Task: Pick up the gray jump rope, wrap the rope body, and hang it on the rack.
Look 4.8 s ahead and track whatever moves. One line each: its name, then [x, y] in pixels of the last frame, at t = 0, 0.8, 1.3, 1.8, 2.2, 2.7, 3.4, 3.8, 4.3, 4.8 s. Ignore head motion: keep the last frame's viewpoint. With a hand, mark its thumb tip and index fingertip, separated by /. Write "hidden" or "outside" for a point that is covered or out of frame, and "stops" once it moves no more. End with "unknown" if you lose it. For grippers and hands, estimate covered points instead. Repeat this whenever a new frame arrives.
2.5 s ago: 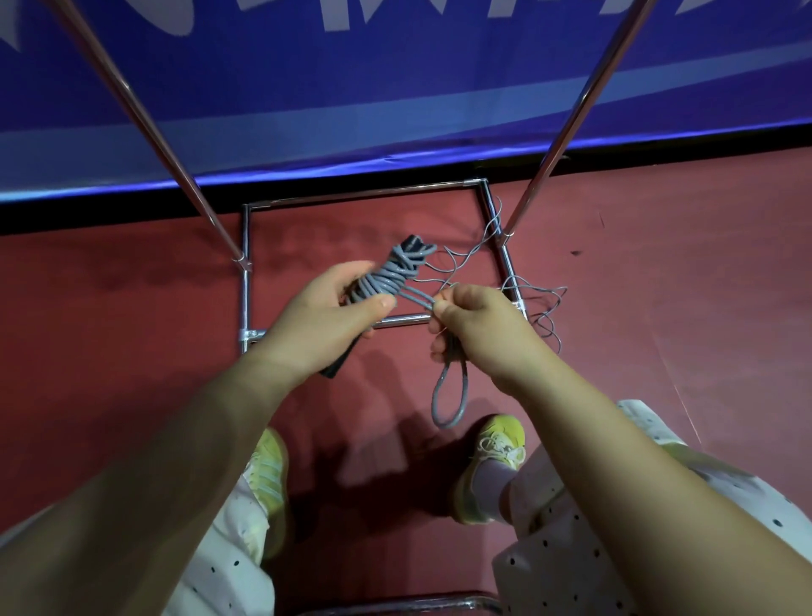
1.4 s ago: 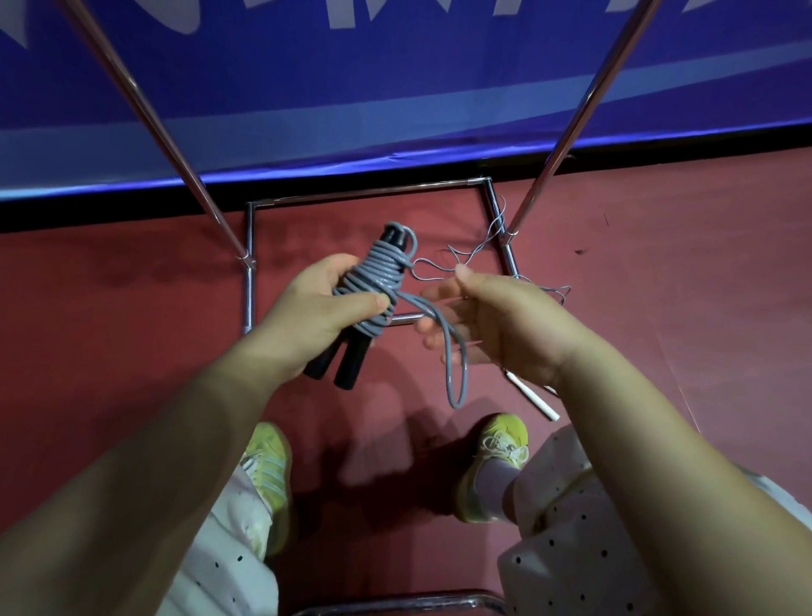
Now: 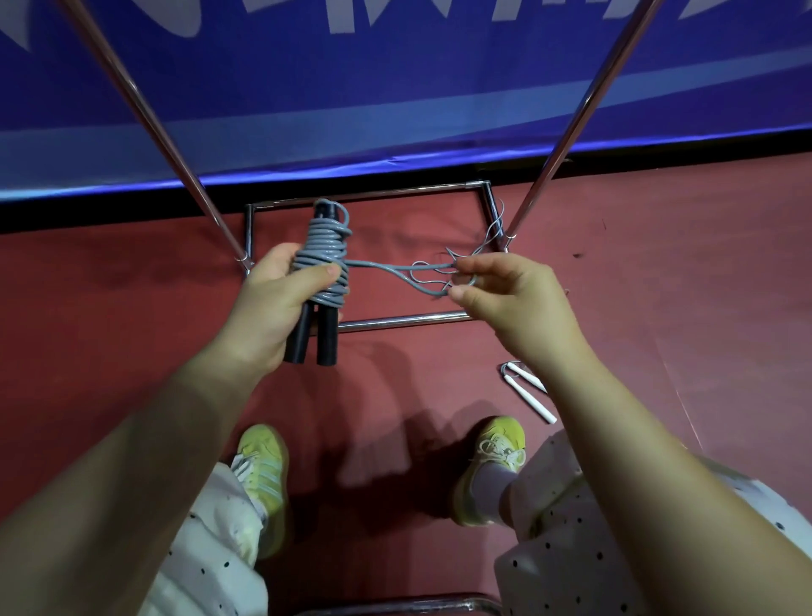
gray jump rope with black handles: [322, 273] [353, 306] [373, 302] [387, 321] [372, 311] [376, 313] [360, 308] [369, 320] [372, 327] [378, 341]
left hand: [336, 267]/[332, 256] [382, 317]/[370, 288] [401, 318]/[388, 298] [395, 319]/[406, 305] [404, 324]/[417, 288] [407, 299]/[406, 276] [386, 287]/[389, 281] [404, 302]/[403, 293] [383, 298]/[399, 299] [391, 321]/[404, 286]
right hand: [451, 288]/[452, 270] [454, 252]/[451, 283] [467, 246]/[459, 273] [473, 241]/[465, 267] [474, 237]/[475, 260] [474, 224]/[459, 246] [428, 237]/[403, 226] [403, 257]/[402, 261] [399, 280]/[400, 274] [402, 290]/[412, 293]

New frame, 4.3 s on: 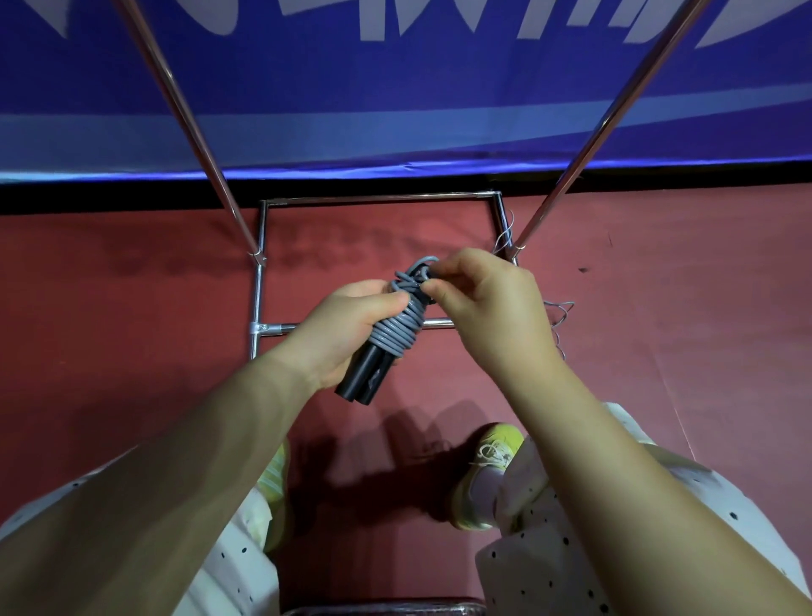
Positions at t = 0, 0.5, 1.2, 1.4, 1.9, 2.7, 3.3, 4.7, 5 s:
gray jump rope with black handles: [397, 325] [400, 338] [398, 334] [395, 333] [407, 351] [389, 349] [443, 320] outside outside
left hand: [409, 298]/[424, 300] [415, 321]/[431, 288] [403, 314]/[415, 288] [409, 313]/[413, 283] [412, 332]/[421, 305] [409, 290]/[413, 298] [445, 241]/[474, 232] unknown
right hand: [426, 282]/[427, 276] [427, 292]/[436, 295] [423, 294]/[424, 266] [422, 306]/[424, 269] [431, 293]/[441, 294] [409, 300]/[418, 296] [486, 242]/[487, 259] unknown

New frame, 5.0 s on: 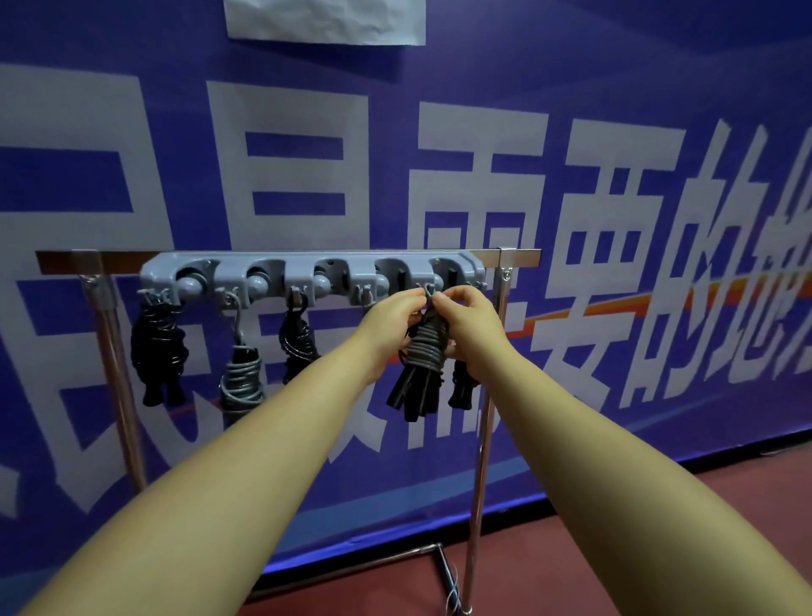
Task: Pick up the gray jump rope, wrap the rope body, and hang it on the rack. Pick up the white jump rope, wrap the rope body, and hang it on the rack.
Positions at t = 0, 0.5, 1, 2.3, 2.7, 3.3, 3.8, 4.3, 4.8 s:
gray jump rope with black handles: [424, 349] [438, 333] [438, 333] [438, 333] [438, 333] [438, 333] hidden hidden hidden
left hand: [422, 297]/[437, 289] [410, 417]/[416, 402] outside outside outside outside outside outside outside
right hand: [434, 294]/[434, 298] [448, 408]/[455, 398] outside outside outside outside outside outside outside

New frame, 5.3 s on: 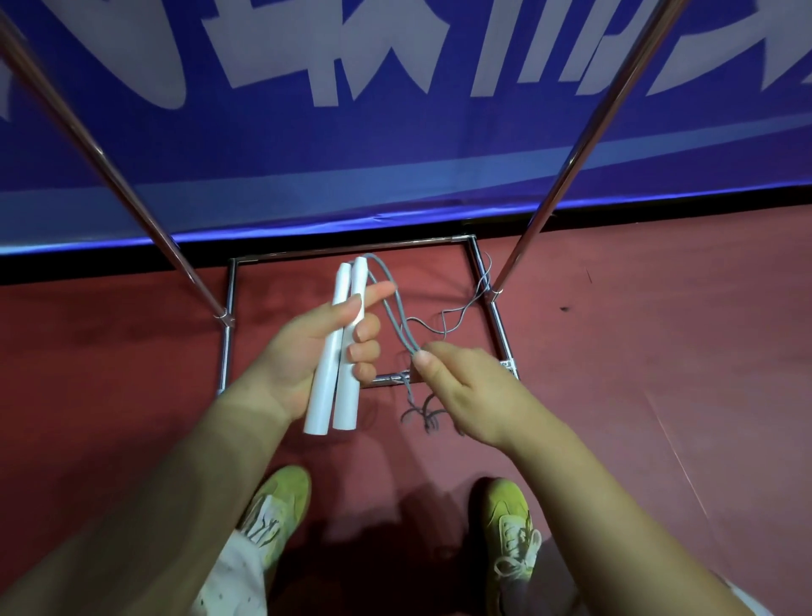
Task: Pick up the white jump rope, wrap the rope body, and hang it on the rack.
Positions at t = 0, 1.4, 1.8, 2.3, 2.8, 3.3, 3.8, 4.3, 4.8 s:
jump rope with white handles: [343, 340] [381, 391] [395, 424] [401, 434] [384, 394] [374, 392] [431, 441] [396, 405] [415, 397]
left hand: [374, 300]/[400, 290] [420, 364]/[437, 371] [438, 392]/[446, 386] [447, 399]/[447, 377] [421, 339]/[419, 359] [407, 354]/[410, 350] [458, 439]/[437, 453] [435, 357]/[433, 385] [447, 361]/[447, 412]
right hand: [411, 352]/[431, 382] [440, 322]/[426, 349] [450, 371]/[464, 394] [438, 376]/[484, 421] [418, 346]/[458, 398] [422, 385]/[448, 405] [463, 391]/[472, 400] [447, 355]/[440, 383] [458, 329]/[469, 376]

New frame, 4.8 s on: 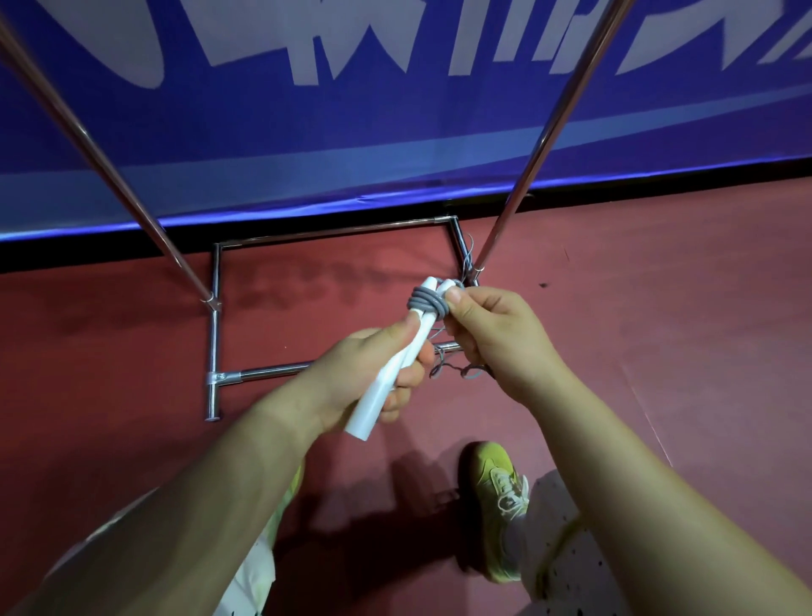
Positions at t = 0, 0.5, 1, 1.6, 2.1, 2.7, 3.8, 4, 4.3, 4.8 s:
jump rope with white handles: [403, 351] [401, 352] [422, 351] [411, 343] [414, 314] [425, 336] [414, 315] [409, 314] [407, 339] [406, 346]
left hand: [431, 314]/[433, 362] [427, 361]/[382, 366] [418, 325]/[456, 393] [406, 322]/[408, 375] [402, 317]/[386, 350] [412, 325]/[403, 354] [401, 317]/[389, 352] [406, 323]/[390, 337] [418, 364]/[390, 356] [404, 306]/[432, 369]
right hand: [441, 289]/[452, 330] [416, 314]/[427, 367] [446, 299]/[436, 341] [442, 303]/[443, 368] [439, 297]/[438, 357] [448, 317]/[458, 353] [440, 302]/[449, 353] [434, 306]/[427, 350] [418, 309]/[434, 353] [434, 303]/[429, 341]

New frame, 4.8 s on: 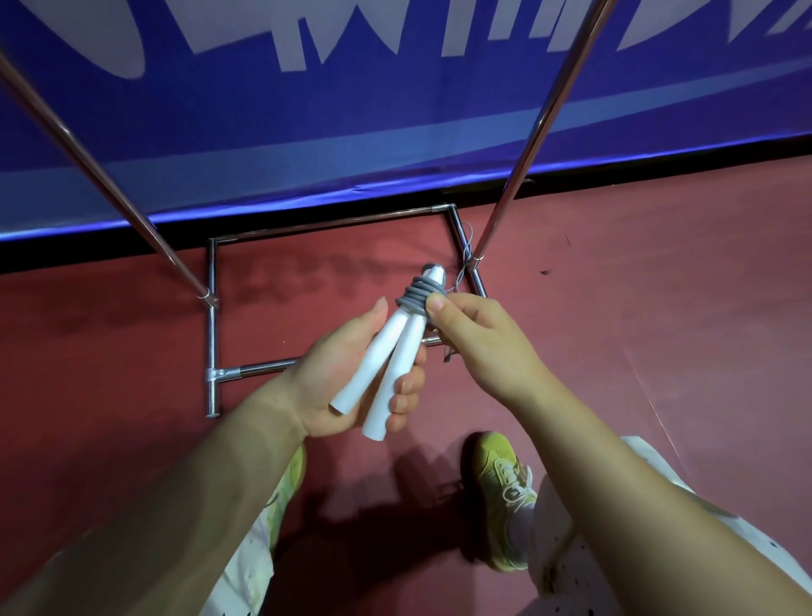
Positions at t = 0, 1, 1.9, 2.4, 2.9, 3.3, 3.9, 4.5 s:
jump rope with white handles: [398, 340] [387, 318] [411, 323] [403, 318] [401, 306] [378, 278] [304, 213] [355, 258]
left hand: [394, 298]/[426, 364] [381, 291]/[395, 335] [406, 311]/[435, 379] [403, 300]/[406, 359] [386, 295]/[427, 321] [355, 268]/[416, 283] [275, 216]/[343, 217] [326, 251]/[373, 272]
right hand: [426, 294]/[421, 334] [418, 321]/[429, 350] [429, 287]/[425, 327] [425, 289]/[432, 335] [426, 319]/[436, 350] [434, 319]/[419, 363] [354, 358]/[332, 320] [431, 278]/[446, 293]

